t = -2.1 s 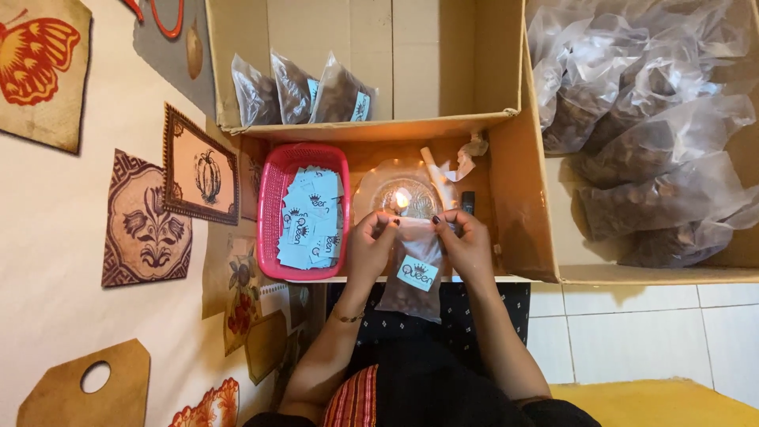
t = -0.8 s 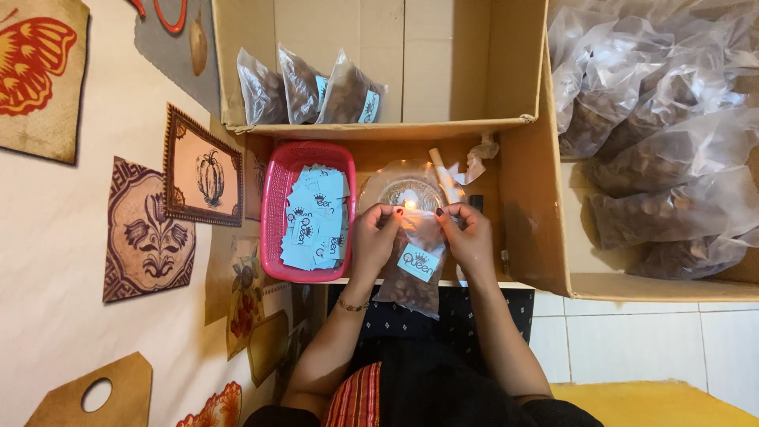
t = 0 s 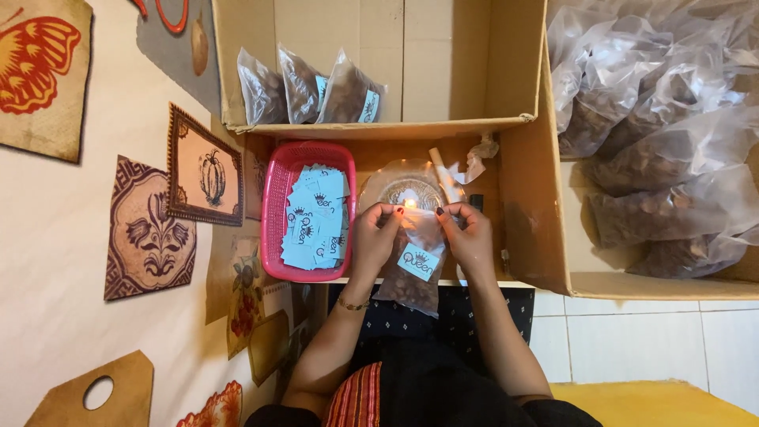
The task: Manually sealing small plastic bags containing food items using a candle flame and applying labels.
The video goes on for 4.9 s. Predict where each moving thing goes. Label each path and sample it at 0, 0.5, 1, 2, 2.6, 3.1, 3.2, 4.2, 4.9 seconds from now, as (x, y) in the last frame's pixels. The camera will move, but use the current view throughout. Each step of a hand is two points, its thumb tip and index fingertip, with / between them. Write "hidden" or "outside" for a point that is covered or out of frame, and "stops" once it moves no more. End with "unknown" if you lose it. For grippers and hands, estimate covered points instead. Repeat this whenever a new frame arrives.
labeled plastic bag of brown food: (414, 262) (412, 262) (417, 272) (438, 314) (441, 316) (432, 320) (427, 317) (402, 269) (411, 260)
left hand: (404, 215)/(405, 213) (397, 215)/(399, 211) (392, 232)/(389, 219) (417, 280)/(417, 277) (422, 280)/(420, 279) (423, 297)/(432, 255) (431, 290)/(438, 262) (402, 233)/(398, 228) (398, 216)/(401, 214)
right hand: (439, 212)/(436, 213) (436, 210)/(433, 212) (441, 227)/(439, 226) (460, 270)/(462, 276) (460, 273)/(460, 278) (463, 270)/(461, 273) (457, 268)/(455, 270) (433, 228)/(433, 225) (448, 220)/(449, 217)

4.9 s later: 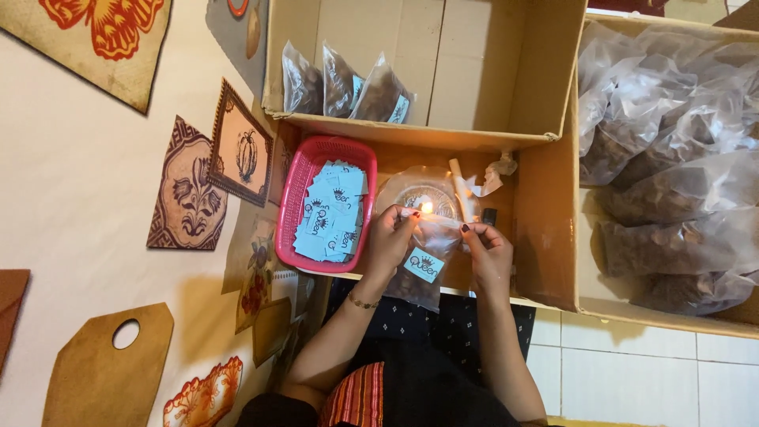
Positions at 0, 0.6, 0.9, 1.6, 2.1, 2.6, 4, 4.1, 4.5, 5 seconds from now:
labeled plastic bag of brown food: (421, 262) (418, 259) (418, 257) (418, 258) (419, 258) (416, 258) (408, 257) stops
left hand: (414, 217)/(417, 216) (410, 214)/(412, 213) (407, 213)/(410, 213) (407, 214)/(409, 213) (407, 212)/(411, 213) (403, 214)/(405, 215) (387, 218)/(388, 218) stops
right hand: (462, 228)/(463, 225) (454, 223)/(456, 220) (452, 222)/(454, 218) (454, 222)/(454, 218) (453, 221)/(454, 216) (449, 220)/(451, 217) (436, 216)/(435, 215) (437, 218)/(435, 217) stops

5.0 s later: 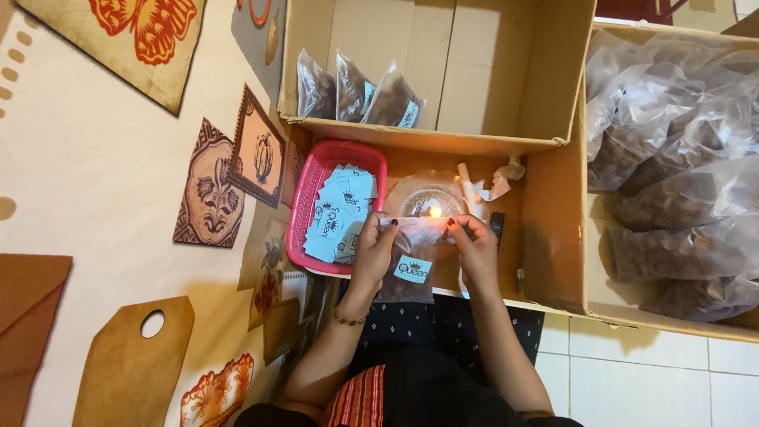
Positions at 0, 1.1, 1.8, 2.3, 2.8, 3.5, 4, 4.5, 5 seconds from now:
labeled plastic bag of brown food: (413, 261) (455, 289) (460, 287) (457, 287) (448, 285) (440, 281) (431, 275) (431, 265) (428, 260)
left hand: (395, 224)/(399, 224) (441, 270)/(441, 273) (448, 268)/(450, 273) (446, 268)/(447, 270) (441, 264)/(445, 268) (420, 249)/(424, 254) (405, 237)/(404, 238) (408, 223)/(412, 227) (397, 218)/(398, 222)
right hand: (449, 222)/(445, 221) (451, 309)/(485, 235) (467, 281)/(475, 264) (464, 278)/(481, 252) (454, 271)/(460, 269) (470, 260)/(477, 234) (464, 240)/(462, 239) (461, 226)/(459, 224) (450, 218)/(449, 218)

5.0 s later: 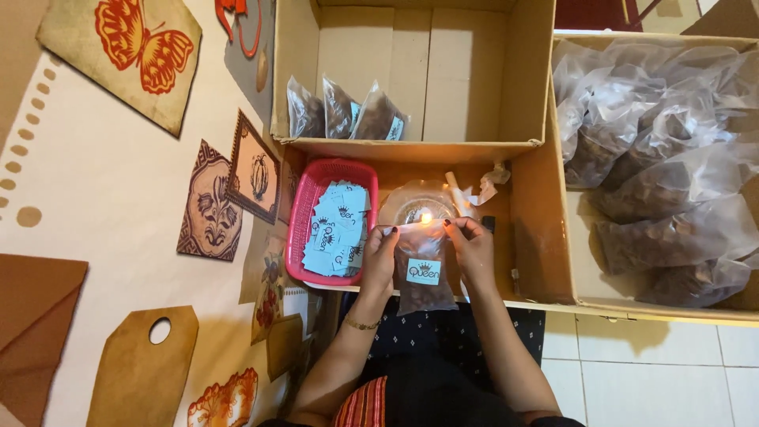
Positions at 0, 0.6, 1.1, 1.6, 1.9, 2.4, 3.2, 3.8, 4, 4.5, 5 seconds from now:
labeled plastic bag of brown food: (423, 268) (422, 271) (408, 302) (360, 277) (376, 171) (419, 113) (421, 119) stops
open plastic bag of brown food: (674, 238) (674, 238) (674, 238) (674, 238) (674, 238) (674, 238) (674, 238) (649, 249) (663, 222) (430, 358) (353, 315)
left hand: (391, 230)/(393, 233) (384, 236)/(388, 239) (399, 278)/(401, 282) (326, 262)/(335, 257) (321, 148)/(324, 151) (400, 116)/(403, 108) (401, 137)/(396, 132) (358, 254)/(360, 238) (380, 266)/(382, 251) (315, 281)/(392, 284) (382, 337)/(373, 340)
right hand: (442, 226)/(441, 225) (437, 228)/(434, 226) (421, 286)/(411, 269) (453, 285)/(453, 295) (455, 324)/(454, 327) (466, 328)/(464, 328) (600, 233)/(601, 188) (705, 231)/(699, 237) (713, 232)/(710, 220) (456, 337)/(452, 325) (336, 314)/(334, 310)

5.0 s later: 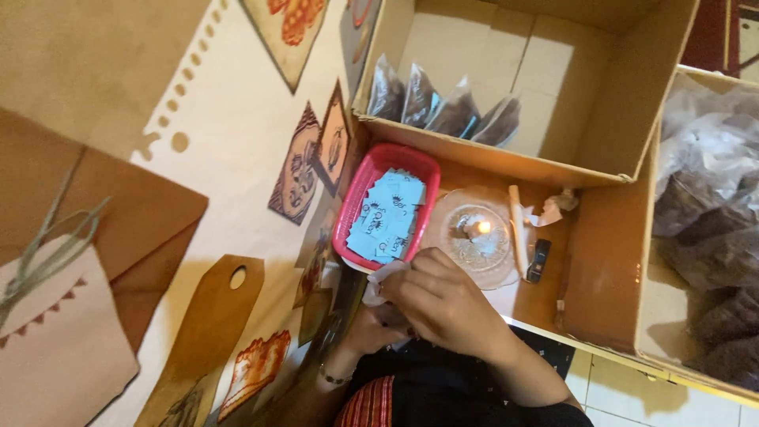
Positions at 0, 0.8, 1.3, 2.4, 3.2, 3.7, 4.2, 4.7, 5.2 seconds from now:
open plastic bag of brown food: (389, 299) (394, 278) (423, 286) (462, 320) (472, 323) (490, 334) (496, 328) (487, 322) (518, 339)
left hand: (412, 328)/(402, 328) (385, 312)/(391, 268) (412, 325)/(429, 286) (450, 354)/(467, 309) (461, 353)/(471, 312) (475, 367)/(490, 323) (483, 360)/(498, 316) (473, 355)/(487, 307) (502, 372)/(518, 317)
right hand: (392, 296)/(388, 292) (384, 229)/(387, 227) (433, 243)/(431, 228) outside unknown

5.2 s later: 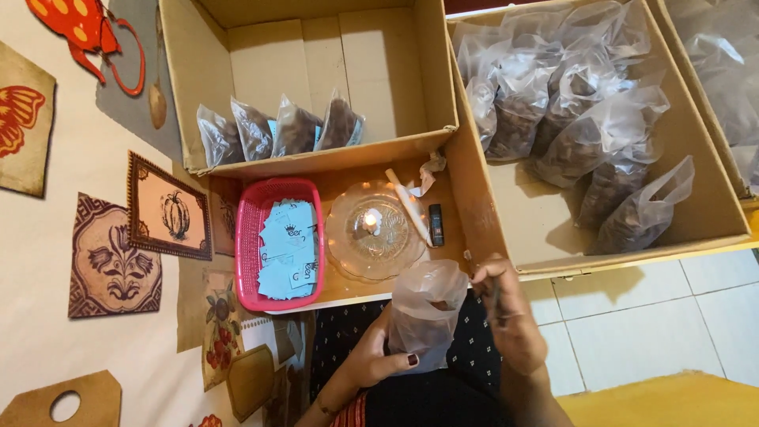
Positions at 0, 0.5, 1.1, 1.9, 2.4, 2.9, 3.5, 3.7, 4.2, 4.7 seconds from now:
open plastic bag of brown food: (423, 317) (407, 312) (408, 325) (412, 317) (403, 328) (402, 318) (397, 299) (393, 298) (385, 303) (386, 303)
light blue Queen paper label: (493, 297) (460, 266) (418, 282) (479, 267) (426, 304) (417, 297) (411, 284) (404, 285) (399, 294) (395, 297)
left hand: (414, 356)/(420, 296) (399, 354)/(406, 299) (394, 361)/(411, 310) (397, 357)/(408, 308) (397, 361)/(408, 306) (384, 357)/(390, 291) (381, 344)/(377, 296) stops
right hand: (514, 308)/(479, 282) (470, 268)/(474, 259) (439, 323)/(437, 279) (466, 267)/(469, 262) (450, 301)/(423, 301) (424, 286)/(412, 282) (429, 279)/(413, 232) (421, 276)/(406, 226) (400, 291)/(402, 289) (397, 279)/(404, 292)

